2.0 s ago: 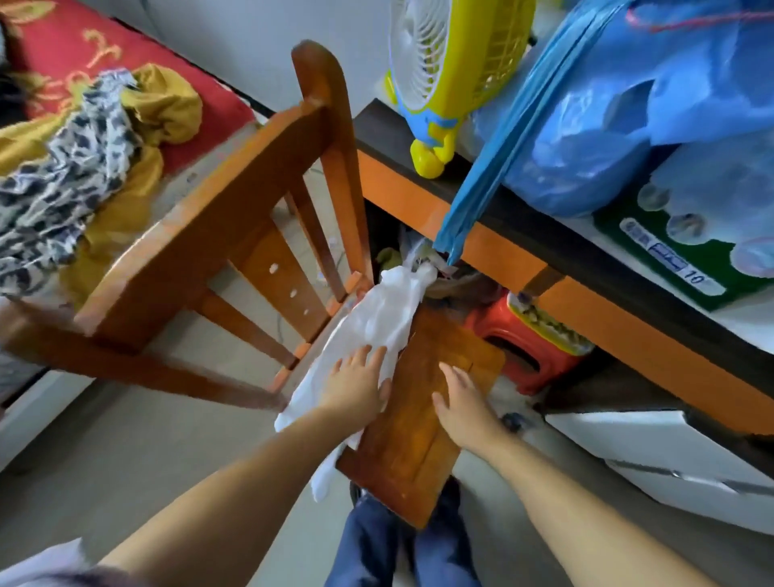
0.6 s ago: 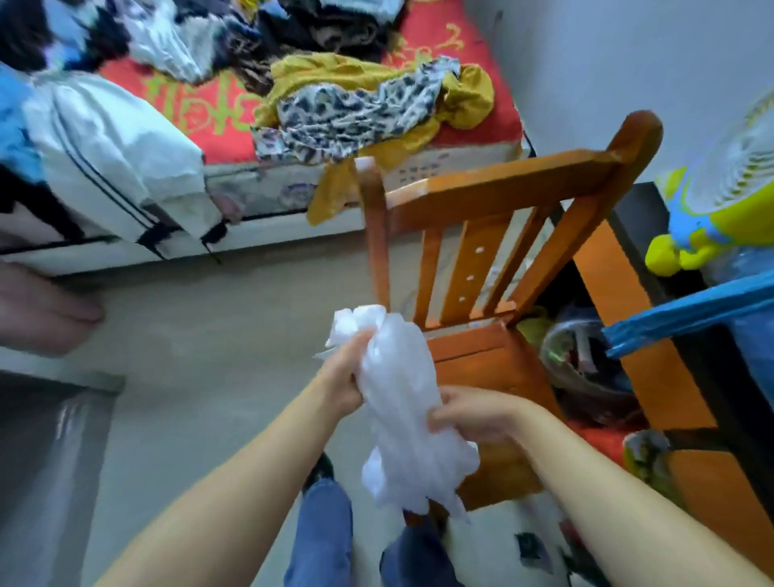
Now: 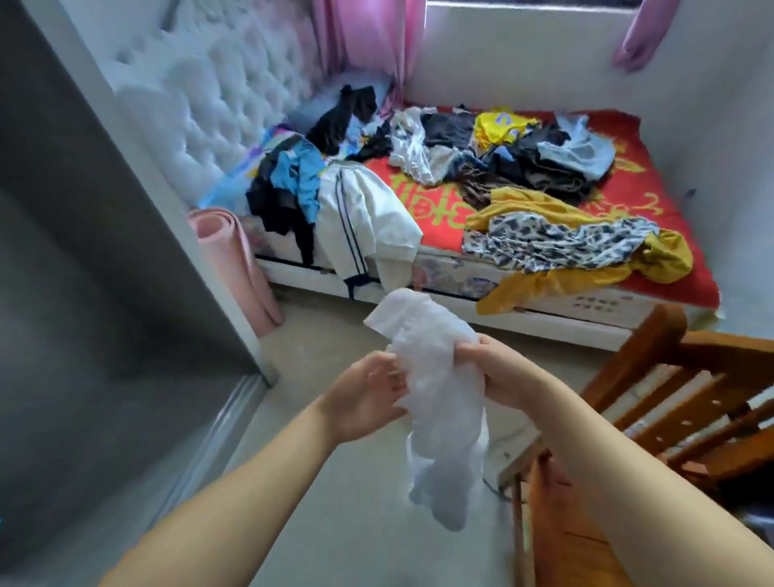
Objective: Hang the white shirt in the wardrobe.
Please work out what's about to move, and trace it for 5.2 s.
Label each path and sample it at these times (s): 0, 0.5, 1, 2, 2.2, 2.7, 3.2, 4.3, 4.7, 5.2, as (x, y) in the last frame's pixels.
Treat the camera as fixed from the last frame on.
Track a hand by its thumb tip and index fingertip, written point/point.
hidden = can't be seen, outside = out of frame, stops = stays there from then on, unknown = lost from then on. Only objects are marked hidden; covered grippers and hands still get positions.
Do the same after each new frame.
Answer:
white shirt: (441, 399) (296, 357) (145, 344) (52, 200) outside outside outside outside outside outside
left hand: (409, 362)/(421, 366) (262, 281)/(271, 276) (105, 176)/(135, 197) (12, 184)/outside outside outside outside outside outside outside
right hand: (440, 361)/(422, 354) (330, 313)/(309, 309) (131, 230)/(123, 224) outside outside outside outside outside outside outside

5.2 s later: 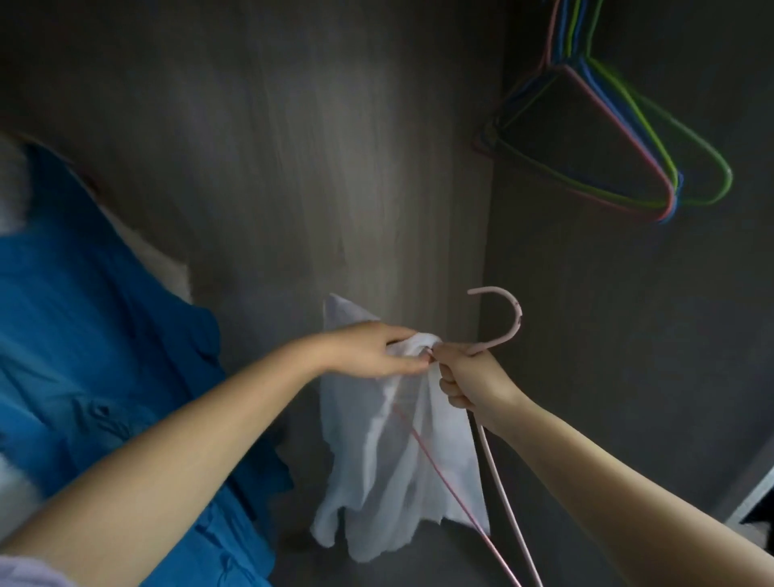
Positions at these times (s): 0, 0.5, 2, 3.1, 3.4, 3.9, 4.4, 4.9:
white shirt: (393, 442) (396, 427) (383, 434) (393, 426) (440, 398) (414, 400) (340, 365) (103, 301)
pale pink hanger: (453, 405) (448, 360) (343, 318) (377, 330) (394, 294) (357, 286) (236, 227) outside
left hand: (432, 354)/(431, 359) (429, 293)/(377, 300) (303, 294)/(280, 324) (330, 278)/(324, 302) (254, 316)/(250, 333) (217, 345)/(233, 359) (226, 250)/(237, 257) outside
right hand: (434, 350)/(429, 364) (449, 392)/(438, 384) (455, 287)/(436, 266) (366, 290)/(391, 311) (380, 238)/(379, 266) (362, 236)/(359, 265) (249, 189)/(247, 192) outside

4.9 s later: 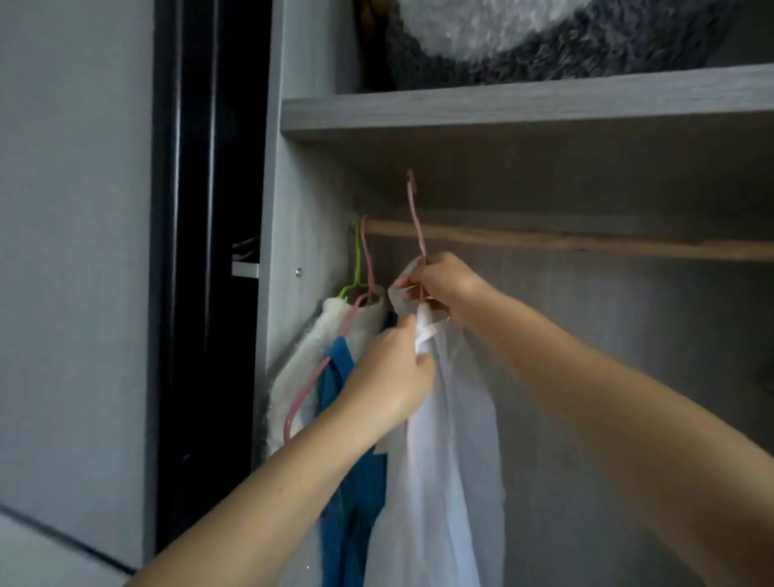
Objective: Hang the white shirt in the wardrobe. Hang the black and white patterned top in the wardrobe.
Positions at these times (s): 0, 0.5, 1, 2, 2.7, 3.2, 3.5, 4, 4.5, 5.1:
white shirt: (438, 460) (379, 477) (357, 469) stops
pale pink hanger: (422, 278) (374, 290) (385, 301) stops
left hand: (425, 345)/(419, 315) (338, 347)/(344, 304) (560, 455)/(570, 409) unknown
right hand: (412, 279)/(399, 288) (350, 310)/(370, 314) (582, 441)/(591, 386) unknown

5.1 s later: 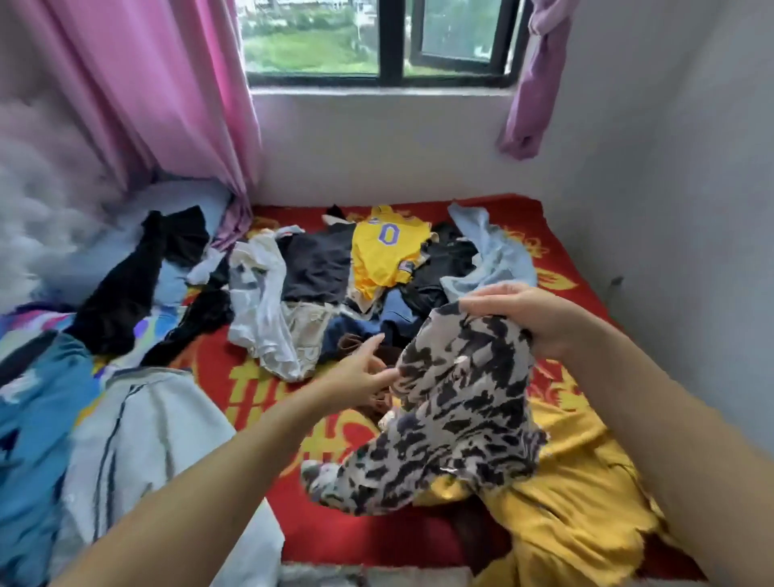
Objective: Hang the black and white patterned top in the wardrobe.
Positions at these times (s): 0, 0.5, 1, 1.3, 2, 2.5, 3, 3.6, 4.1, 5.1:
black and white patterned top: (453, 411) (273, 516) outside hidden hidden hidden hidden hidden hidden hidden
left hand: (405, 371)/(394, 339) (159, 489)/(170, 462) unknown
right hand: (460, 308)/(451, 319) (340, 305)/(310, 315) outside unknown

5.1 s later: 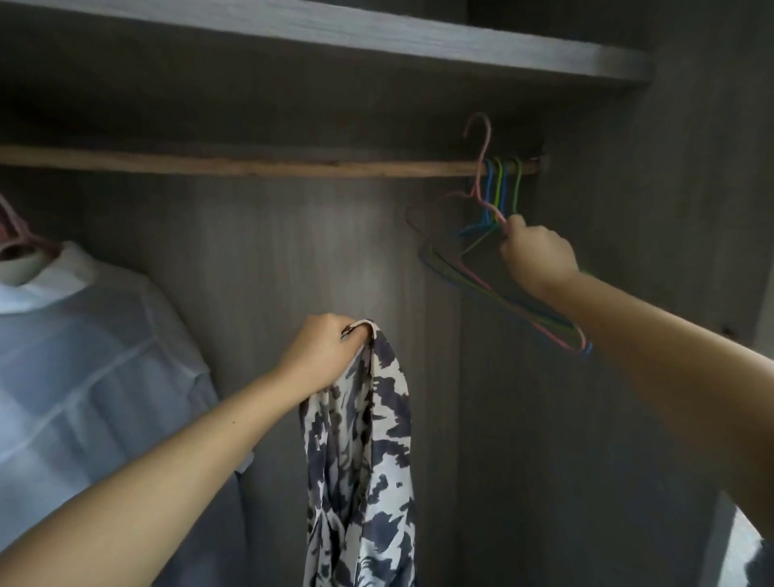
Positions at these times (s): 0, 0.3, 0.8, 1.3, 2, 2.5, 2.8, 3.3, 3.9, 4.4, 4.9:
black and white patterned top: (363, 460) (391, 532) outside outside outside outside outside outside outside outside outside
coral pink hanger: (490, 248) (486, 371) (639, 385) (703, 570) outside outside outside outside outside outside (591, 541)
left hand: (363, 321)/(340, 343) (385, 379)/(373, 397) (500, 404)/(466, 419) (471, 453)/(445, 481) (523, 504)/(540, 504) (542, 534)/(574, 509) (525, 547)/(533, 535) (495, 503)/(484, 529) (559, 507)/(513, 449) (568, 446)/(552, 465) (483, 468)/(478, 494)
right hand: (511, 240)/(516, 234) (499, 323)/(499, 341) outside/(748, 465) (675, 464)/(685, 540) outside (618, 568)/outside (612, 539)/(602, 571) (724, 554)/outside (689, 550)/(676, 576) outside/(720, 481) outside

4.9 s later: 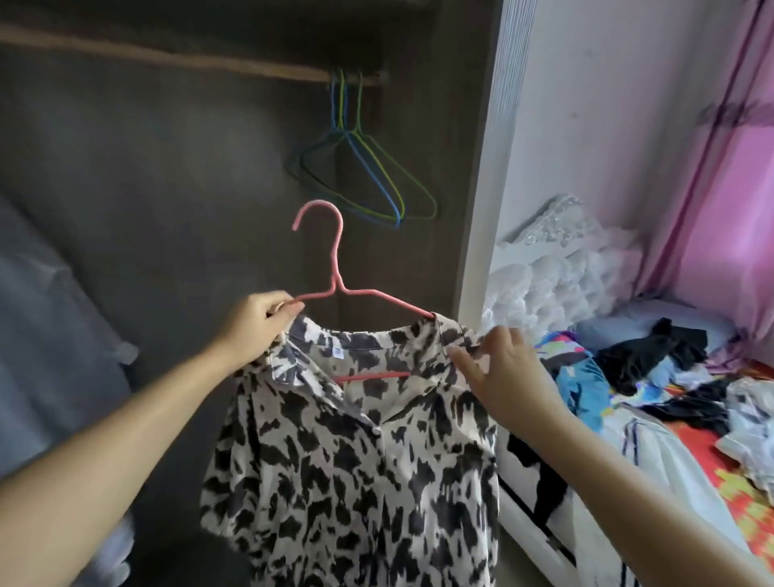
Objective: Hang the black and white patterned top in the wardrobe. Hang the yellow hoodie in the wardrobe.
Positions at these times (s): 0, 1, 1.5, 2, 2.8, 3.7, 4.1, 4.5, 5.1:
black and white patterned top: (369, 460) (292, 422) (232, 387) (23, 281) outside outside outside hidden hidden
coral pink hanger: (345, 327) (251, 289) (177, 262) outside outside outside hidden hidden hidden
left hand: (299, 305)/(294, 321) (202, 274)/(210, 280) (194, 275)/(190, 249) outside outside (275, 379)/(272, 344) (450, 474)/(458, 436) (667, 583)/(681, 544) outside
right hand: (450, 347)/(478, 350) (390, 243)/(382, 218) (201, 234)/(201, 248) outside outside (326, 379)/(313, 342) (504, 507)/(505, 464) outside outside

